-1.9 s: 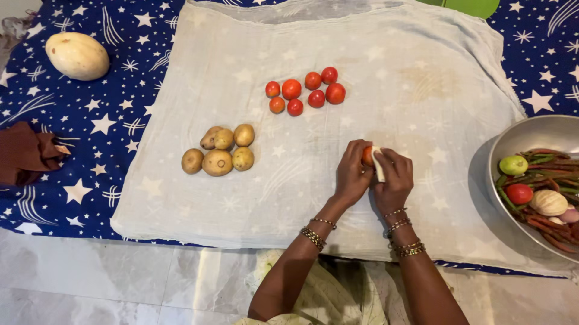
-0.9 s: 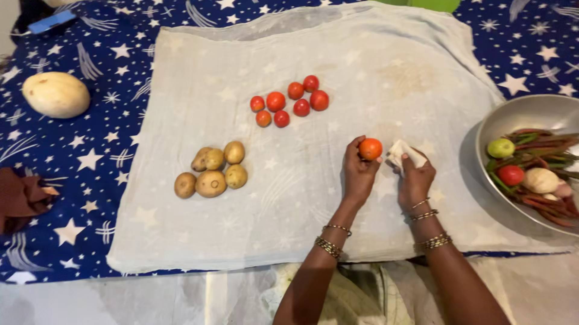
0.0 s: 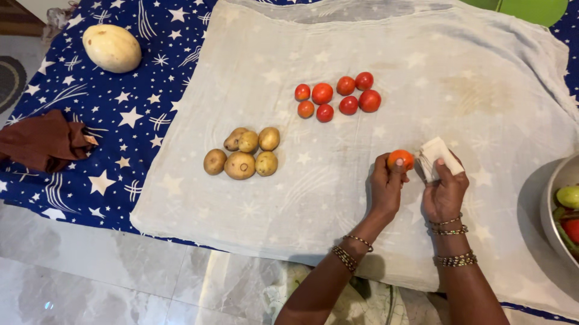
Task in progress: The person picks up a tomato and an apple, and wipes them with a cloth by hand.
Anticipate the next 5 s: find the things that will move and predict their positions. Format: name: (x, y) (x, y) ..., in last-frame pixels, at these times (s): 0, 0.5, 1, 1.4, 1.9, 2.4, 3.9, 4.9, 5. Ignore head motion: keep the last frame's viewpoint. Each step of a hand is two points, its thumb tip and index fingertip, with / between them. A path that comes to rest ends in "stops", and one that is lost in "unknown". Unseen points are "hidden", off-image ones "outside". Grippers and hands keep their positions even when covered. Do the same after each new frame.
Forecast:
orange-red tomato: (401, 161) (391, 165) (380, 162) (382, 159) (397, 162) (401, 157) (387, 159) (406, 160) (394, 155)
small white wiping cloth: (439, 157) (432, 158) (417, 158) (417, 164) (418, 166) (419, 164) (402, 163) (420, 172) (414, 166)
left hand: (400, 158)/(401, 158) (386, 161)/(394, 164) (364, 160)/(386, 156) (372, 157)/(389, 152) (405, 167)/(393, 151) (401, 161)/(394, 148) (396, 167)/(391, 149) (414, 172)/(403, 149) (406, 163)/(389, 143)
right hand: (439, 161)/(442, 148) (440, 160)/(449, 154) (427, 172)/(430, 146) (431, 158)/(424, 160) (423, 162)/(419, 155) (414, 161)/(416, 154) (408, 177)/(406, 161) (422, 163)/(420, 161) (412, 164)/(414, 155)

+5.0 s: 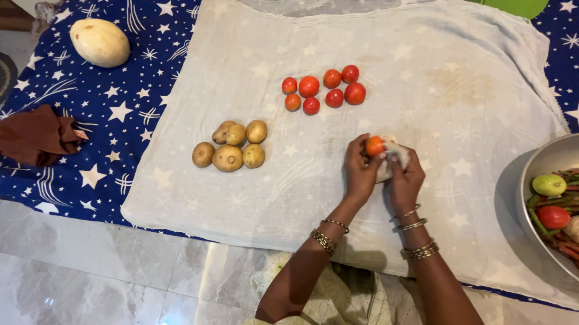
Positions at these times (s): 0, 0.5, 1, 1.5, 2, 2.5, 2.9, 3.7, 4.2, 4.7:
orange-red tomato: (375, 146) (387, 152) (372, 145) (388, 148) (387, 151) (389, 152) (391, 153) (387, 153) (381, 154) (371, 146)
small white wiping cloth: (394, 156) (403, 160) (386, 151) (400, 161) (403, 159) (384, 151) (407, 155) (406, 158) (395, 153) (386, 152)
left hand: (385, 154)/(370, 134) (387, 157)/(382, 139) (381, 157)/(377, 133) (388, 158)/(383, 136) (388, 158)/(384, 138) (378, 162)/(375, 134) (397, 168)/(388, 142) (397, 164)/(386, 139) (386, 166)/(384, 142) (378, 157)/(373, 134)
right hand: (392, 155)/(393, 146) (402, 154)/(401, 149) (391, 168)/(388, 144) (403, 152)/(400, 145) (401, 153)/(401, 142) (387, 163)/(385, 143) (407, 152)/(401, 146) (406, 154)/(401, 151) (397, 166)/(394, 145) (388, 162)/(388, 143)

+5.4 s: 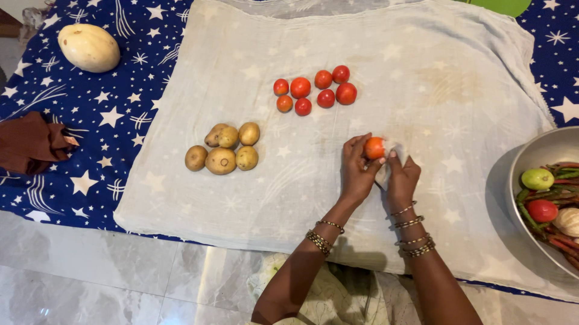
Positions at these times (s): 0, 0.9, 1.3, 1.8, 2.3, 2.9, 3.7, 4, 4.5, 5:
orange-red tomato: (375, 148) (366, 142) (376, 150) (364, 146) (357, 145) (362, 148) (346, 148) (346, 149) (345, 147) (373, 148)
small white wiping cloth: (392, 160) (376, 154) (394, 157) (396, 157) (396, 155) (394, 155) (381, 150) (377, 150) (382, 147) (392, 147)
left hand: (383, 160)/(371, 133) (370, 157)/(366, 131) (382, 158)/(375, 140) (351, 143)/(366, 137) (367, 148)/(355, 133) (386, 158)/(360, 135) (364, 152)/(346, 138) (362, 153)/(345, 139) (363, 146)/(342, 135) (381, 156)/(370, 135)
right hand: (390, 150)/(388, 150) (383, 166)/(377, 142) (393, 153)/(395, 144) (410, 149)/(396, 142) (391, 156)/(397, 144) (400, 151)/(398, 147) (385, 158)/(383, 146) (396, 157)/(390, 147) (399, 150)/(396, 144) (404, 148)/(400, 143)

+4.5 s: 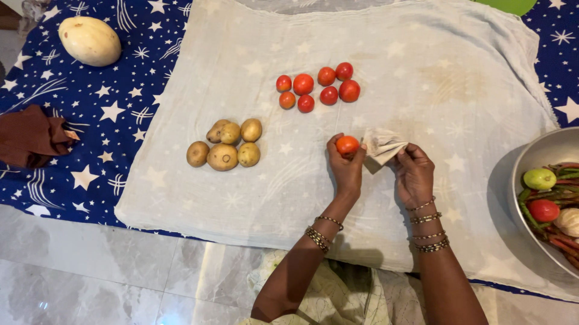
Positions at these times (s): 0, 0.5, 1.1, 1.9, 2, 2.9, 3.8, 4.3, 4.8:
orange-red tomato: (346, 145) (374, 146) (384, 147) (372, 146) (374, 147) (373, 116) (360, 78) stops
small white wiping cloth: (384, 145) (393, 145) (402, 149) (389, 150) (392, 150) (386, 153) (381, 155) (379, 157) (376, 156)
small green apple: (539, 179) (539, 179) (539, 179) (539, 179) (539, 179) (539, 179) (539, 179) (560, 172) (557, 165)
left hand: (364, 145)/(344, 133) (383, 154)/(372, 133) (387, 162)/(384, 141) (375, 148)/(371, 135) (379, 157)/(376, 134) (378, 127)/(375, 103) (449, 67)/(456, 49) (559, 197)/(565, 193) (556, 180)/outside
right hand: (401, 149)/(397, 143) (406, 147)/(402, 142) (403, 150)/(402, 141) (389, 158)/(388, 147) (391, 154)/(392, 143) (380, 155)/(384, 149) (374, 158)/(376, 153) (377, 159)/(378, 157) (375, 160)/(376, 159)

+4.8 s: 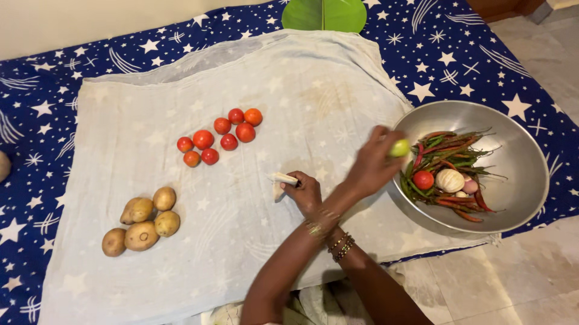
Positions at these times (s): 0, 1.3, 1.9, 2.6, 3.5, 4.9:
small green apple: (399, 148) (264, 188) (256, 183) (267, 180) stops
left hand: (399, 160)/(404, 137) (268, 198)/(258, 178) (263, 188)/(249, 173) (270, 184)/(257, 176) (273, 189)/(259, 174) (272, 194)/(261, 176)
right hand: (282, 186)/(283, 184) (279, 182)/(278, 174) (276, 186)/(275, 179) (279, 178)/(279, 172) (285, 178)/(283, 173) (290, 176)/(285, 169)

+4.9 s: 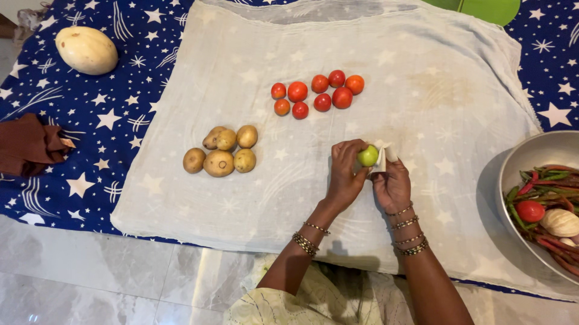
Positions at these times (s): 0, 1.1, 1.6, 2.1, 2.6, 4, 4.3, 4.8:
small green apple: (367, 155) (368, 152) (358, 149) (360, 148) (356, 144) (348, 144) (357, 147) (355, 147)
left hand: (367, 169)/(365, 146) (370, 164)/(363, 144) (361, 160)/(353, 142) (363, 160)/(358, 135) (356, 154)/(350, 130) (339, 144)/(347, 139) (357, 152)/(352, 140) (345, 146)/(358, 142)
right hand: (384, 156)/(380, 148) (386, 158)/(387, 144) (386, 156)/(391, 144) (375, 159)/(377, 149) (386, 157)/(383, 147) (372, 160)/(376, 156) (380, 164)/(380, 155) (380, 157)/(383, 153)

